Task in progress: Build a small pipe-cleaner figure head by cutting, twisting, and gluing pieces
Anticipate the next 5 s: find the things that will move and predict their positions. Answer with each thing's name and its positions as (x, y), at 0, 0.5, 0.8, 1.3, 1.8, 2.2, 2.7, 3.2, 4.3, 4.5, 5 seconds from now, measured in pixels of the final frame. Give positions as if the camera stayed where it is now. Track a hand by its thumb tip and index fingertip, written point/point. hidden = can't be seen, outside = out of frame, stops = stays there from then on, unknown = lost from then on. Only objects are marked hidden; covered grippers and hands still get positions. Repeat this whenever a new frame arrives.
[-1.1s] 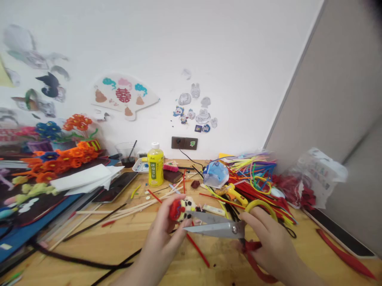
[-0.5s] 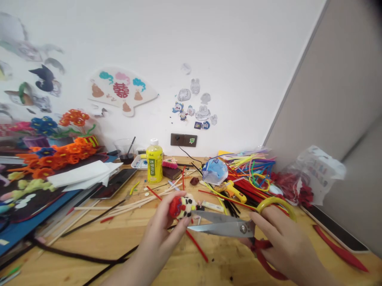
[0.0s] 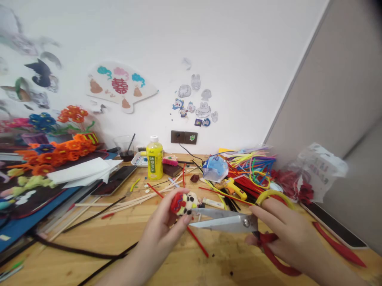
large scissors with red and yellow handles: (247, 222) (244, 221) (246, 220) (244, 223) (246, 220) (248, 219) (245, 227) (237, 225) (250, 196) (250, 193) (246, 190)
cream and red pipe-cleaner figure head: (184, 203) (181, 201) (185, 201) (183, 200) (185, 201) (188, 203) (186, 203) (182, 201) (180, 200) (181, 203) (169, 198)
left hand: (189, 212)/(186, 192) (188, 207)/(184, 189) (192, 208)/(189, 191) (189, 209)/(187, 189) (193, 209)/(189, 190) (198, 212)/(197, 199) (194, 213)/(192, 194) (191, 209)/(186, 192) (187, 202)/(185, 195) (190, 205)/(188, 200) (177, 194)/(175, 199)
right hand: (250, 230)/(251, 214) (250, 229)/(249, 218) (260, 224)/(251, 214) (247, 241)/(243, 219) (256, 227)/(249, 218) (265, 220)/(252, 210) (247, 234)/(246, 215) (241, 230)/(241, 211) (252, 201)/(251, 190) (252, 197)/(251, 187) (244, 190)/(240, 186)

